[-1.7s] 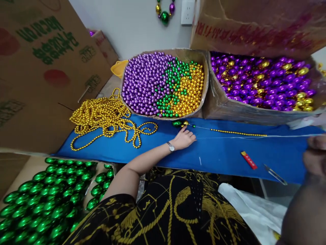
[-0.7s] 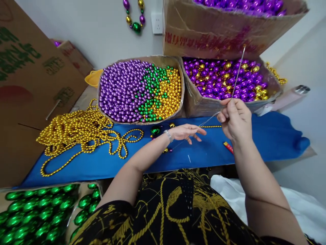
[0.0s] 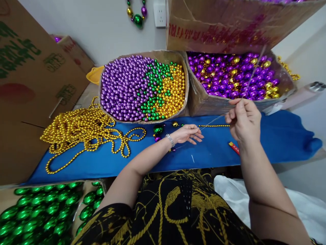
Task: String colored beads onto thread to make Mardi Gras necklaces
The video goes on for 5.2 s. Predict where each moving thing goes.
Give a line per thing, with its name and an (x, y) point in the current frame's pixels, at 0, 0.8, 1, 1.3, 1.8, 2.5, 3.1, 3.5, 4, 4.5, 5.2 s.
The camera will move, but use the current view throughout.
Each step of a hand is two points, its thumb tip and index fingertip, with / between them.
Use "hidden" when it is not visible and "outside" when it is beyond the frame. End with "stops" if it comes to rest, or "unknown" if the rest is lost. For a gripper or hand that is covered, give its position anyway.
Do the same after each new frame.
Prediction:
long metal needle: (255, 71) (226, 110) (217, 106) (200, 113) (167, 138) (173, 138) (177, 140) (178, 141) (178, 141) (178, 143) (186, 127)
large green oval bead: hidden hidden hidden (77, 197) (146, 126) (151, 132) (167, 138) (167, 137) (169, 137) (174, 138) (192, 134)
left hand: (200, 130)/(199, 133) (65, 178)/(60, 174) unknown
right hand: (239, 101)/(231, 104) (221, 125)/(215, 125) (213, 126)/(208, 125) (202, 133)/(197, 131) (183, 150)/(177, 147) (187, 147)/(182, 143) (185, 145)/(181, 143) (185, 146)/(181, 144) (184, 146)/(181, 145) (184, 145)/(180, 144) (197, 139)/(196, 143)

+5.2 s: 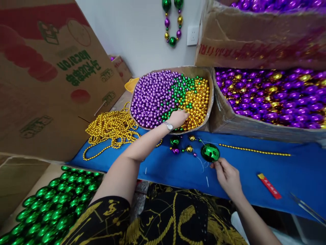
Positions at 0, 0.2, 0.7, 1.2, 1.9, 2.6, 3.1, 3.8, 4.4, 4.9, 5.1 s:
long metal needle: (205, 145) (207, 142) (204, 143) (214, 157) (221, 140) (210, 141) (211, 144) (208, 146) stops
large green oval bead: (210, 152) (211, 150) (208, 150) (206, 160) (209, 158) stops
small gold bead: hidden (192, 117) (195, 131) (205, 153) hidden hidden hidden hidden hidden hidden hidden
purple oval bead: hidden hidden hidden hidden hidden (204, 120) (205, 130) (200, 133) (200, 135) stops
left hand: (184, 117)/(187, 118) (192, 119)/(193, 118) (196, 130)/(197, 128) (210, 153)/(209, 153) (245, 115)/(249, 112) (203, 118)/(201, 114) (208, 132)/(205, 126) (202, 135)/(199, 128) (203, 138)/(199, 130) (200, 137)/(196, 131) (199, 136)/(196, 130)
right hand: (216, 162)/(213, 166) (218, 162)/(214, 162) (218, 163)/(213, 162) (219, 163)/(215, 158) (228, 156)/(221, 151) (219, 157)/(213, 152) (217, 157)/(211, 152) (214, 158)/(209, 152) stops

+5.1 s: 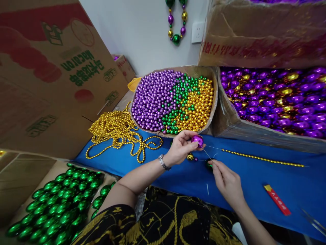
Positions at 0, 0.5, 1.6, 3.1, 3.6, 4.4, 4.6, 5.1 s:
long metal needle: (207, 153) (207, 143) (204, 147) (227, 138) (215, 142) (212, 148) (211, 148) (208, 147)
purple oval bead: (197, 141) (214, 154) (211, 155) (236, 152) (223, 151) (219, 156) (217, 156) (215, 157)
small green bead: hidden hidden (196, 133) (230, 143) (217, 144) (214, 151) (212, 151) (211, 152)
gold oval bead: hidden hidden hidden (218, 119) (213, 133) (208, 140) (205, 139) (202, 139)
left hand: (199, 144)/(196, 136) (176, 120)/(178, 117) (199, 137)/(197, 132) (219, 121)/(222, 112) (216, 140)/(219, 126) (209, 149)/(210, 135) (207, 147)/(207, 134) (204, 147)/(204, 133)
right hand: (214, 167)/(208, 161) (218, 166)/(215, 161) (216, 166)/(212, 161) (241, 165)/(236, 160) (230, 163)/(227, 157) (224, 164)/(221, 159) (222, 165)/(219, 160) (219, 166)/(217, 160)

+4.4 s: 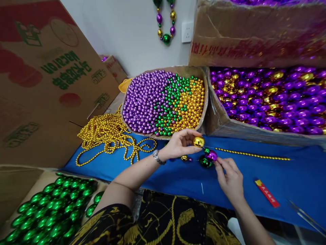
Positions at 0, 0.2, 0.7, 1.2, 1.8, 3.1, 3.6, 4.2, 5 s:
long metal needle: (205, 148) (203, 148) (201, 148) (197, 153) (194, 154) (205, 159) (203, 154) (196, 152) (195, 153)
purple oval bead: (211, 156) (210, 156) (208, 157) (204, 161) (201, 162) (207, 167) (208, 164) (202, 163) (201, 164)
small green bead: (207, 151) (205, 151) (203, 152) (199, 156) (196, 157) hidden hidden (198, 157) (196, 157)
gold oval bead: (199, 142) (196, 140) (193, 140) (186, 146) (183, 146) (204, 154) (201, 150) (193, 148) (191, 148)
left hand: (200, 151)/(201, 136) (198, 149)/(198, 135) (195, 148)/(195, 134) (189, 156)/(188, 140) (186, 154)/(185, 139) (177, 132)/(181, 125) (175, 122)/(177, 123) (184, 137)/(186, 132) (181, 137)/(187, 135)
right hand: (216, 163)/(213, 159) (214, 164)/(212, 160) (212, 166)/(210, 160) (207, 168)/(204, 164) (205, 171)/(202, 166) (207, 173)/(205, 172) (208, 172)/(206, 170) (206, 174)/(204, 170) (206, 174)/(204, 169)

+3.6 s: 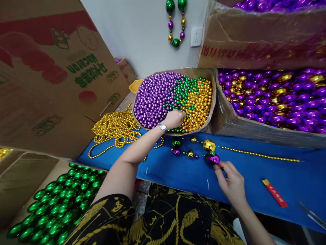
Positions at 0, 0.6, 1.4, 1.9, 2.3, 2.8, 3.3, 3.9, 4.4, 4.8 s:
long metal needle: (211, 150) (204, 147) (202, 149) (208, 168) (235, 161) (284, 148) (287, 147) (290, 145) (234, 146) (186, 158)
partly strung bead necklace: (188, 147) (188, 147) (188, 147) (188, 147) (188, 147) (190, 150) (183, 149) stops
purple oval bead: (215, 159) (210, 159) (208, 159) (208, 172) hidden hidden hidden (170, 160) stops
small green bead: hidden (205, 152) (204, 152) hidden hidden hidden hidden (178, 161) stops
gold oval bead: (209, 146) (201, 143) (199, 144) (204, 166) (209, 169) (216, 174) (182, 159) stops
small purple bead: hidden (194, 131) (191, 133) (204, 149) (212, 161) (223, 174) (186, 159) (195, 162) stops
left hand: (183, 120)/(185, 120) (193, 131)/(195, 127) (191, 131)/(196, 131) (203, 161)/(203, 161) (232, 164)/(234, 164) (223, 181)/(217, 174) (186, 164)/(185, 155) (121, 185)/(120, 190) unknown
right hand: (216, 167)/(214, 165) (214, 168)/(212, 165) (214, 169)/(211, 164) (214, 178)/(212, 172) (221, 173)/(215, 167) (262, 172)/(256, 172) outside (269, 160)/(263, 160) (233, 166)/(227, 160) (200, 178)/(194, 170)

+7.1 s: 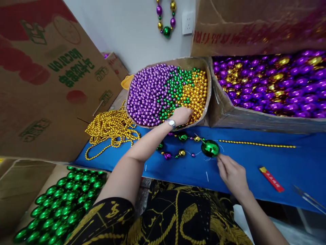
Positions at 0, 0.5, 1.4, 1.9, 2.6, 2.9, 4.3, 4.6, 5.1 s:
long metal needle: (203, 142) (207, 137) (214, 143) (232, 145) (236, 138) (232, 132) (217, 133) (216, 131) (214, 130)
large green oval bead: (210, 148) (212, 145) (214, 149) (218, 156) stops
small gold bead: hidden (198, 125) (210, 133) hidden hidden hidden hidden hidden hidden
purple oval bead: hidden hidden hidden hidden hidden (234, 100) (223, 142) stops
left hand: (189, 118)/(191, 118) (198, 124)/(199, 121) (214, 136)/(211, 130) (242, 148)/(238, 147) (234, 96)/(238, 96) (236, 93)/(235, 94) (188, 99)/(190, 99) (190, 99)/(192, 98) (210, 112)/(210, 111)
right hand: (219, 160)/(213, 155) (222, 160)/(217, 155) (229, 164)/(224, 158) (235, 158)/(234, 150) (239, 154)/(232, 150) (237, 152)/(230, 148) (227, 152)/(223, 149) stops

